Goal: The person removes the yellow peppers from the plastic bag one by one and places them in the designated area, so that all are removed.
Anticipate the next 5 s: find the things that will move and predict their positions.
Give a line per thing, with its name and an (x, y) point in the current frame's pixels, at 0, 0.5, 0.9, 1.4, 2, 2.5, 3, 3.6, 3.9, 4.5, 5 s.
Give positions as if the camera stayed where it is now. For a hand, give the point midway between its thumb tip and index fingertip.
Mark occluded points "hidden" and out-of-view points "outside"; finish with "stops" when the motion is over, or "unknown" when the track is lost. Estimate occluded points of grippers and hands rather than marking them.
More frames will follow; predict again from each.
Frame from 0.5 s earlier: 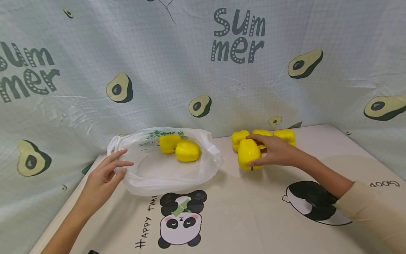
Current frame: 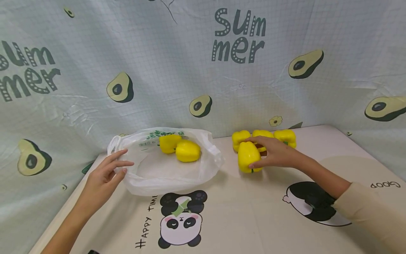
yellow bell pepper: (249, 157) (247, 158) (247, 159) (247, 161) (247, 160) (248, 158) (250, 159) (244, 164) stops
right hand: (244, 154) (242, 156) (242, 155) (242, 155) (242, 154) (243, 153) (243, 152) (231, 148) (216, 154) (186, 159) (157, 162)

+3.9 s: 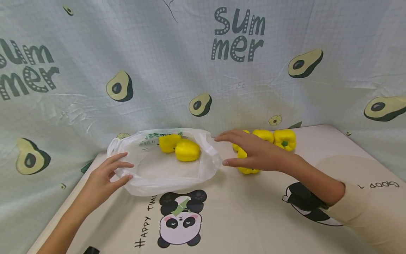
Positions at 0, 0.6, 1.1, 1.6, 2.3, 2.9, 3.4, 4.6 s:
yellow bell pepper: (169, 143) (169, 143) (169, 143) (169, 143) (165, 145) (163, 153) (162, 155) (181, 150)
right hand: (216, 152) (186, 157) (156, 161) (149, 152) (157, 141) (155, 155) (155, 156) (176, 151)

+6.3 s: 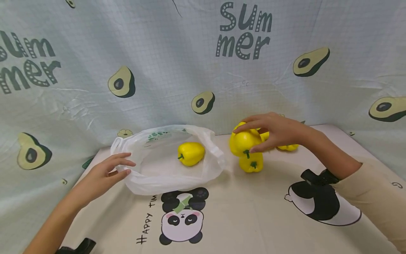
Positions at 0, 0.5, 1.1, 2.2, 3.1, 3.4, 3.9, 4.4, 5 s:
yellow bell pepper: (245, 141) (259, 141) (274, 148) (280, 152) (278, 155) (278, 157) stops
right hand: (239, 142) (253, 142) (269, 149) (274, 151) (270, 152) stops

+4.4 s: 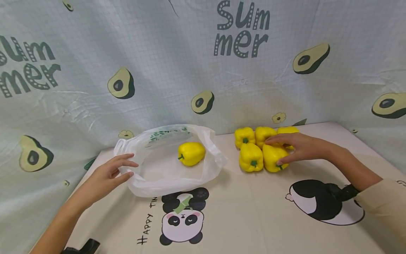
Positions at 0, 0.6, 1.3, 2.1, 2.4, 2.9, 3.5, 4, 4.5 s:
right hand: (268, 153) (270, 153) (268, 147) (236, 153) (213, 153) (171, 148) (162, 146) (179, 149) (177, 156)

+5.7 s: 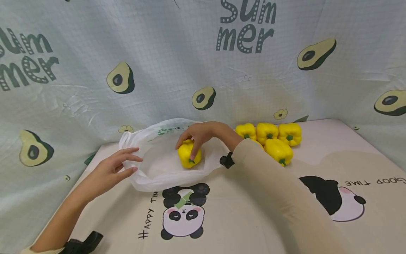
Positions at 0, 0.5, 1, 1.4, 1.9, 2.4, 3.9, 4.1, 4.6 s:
yellow bell pepper: (189, 154) (192, 156) (198, 162) (203, 168) (211, 170) (218, 170) (284, 145) (288, 145) (295, 143)
right hand: (181, 154) (183, 157) (190, 163) (194, 167) (202, 167) (209, 167) (280, 141) (283, 141) (289, 141)

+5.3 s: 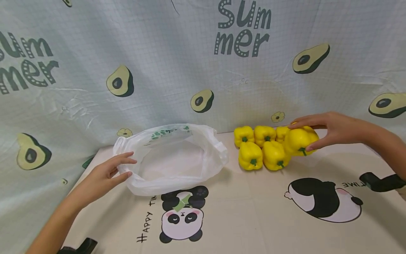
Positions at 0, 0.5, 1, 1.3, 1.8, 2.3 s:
yellow bell pepper: (301, 141) (306, 141) (306, 144) (306, 146) (305, 151) (300, 149)
right hand: (295, 139) (300, 140) (300, 144) (298, 146) (297, 148) (294, 147)

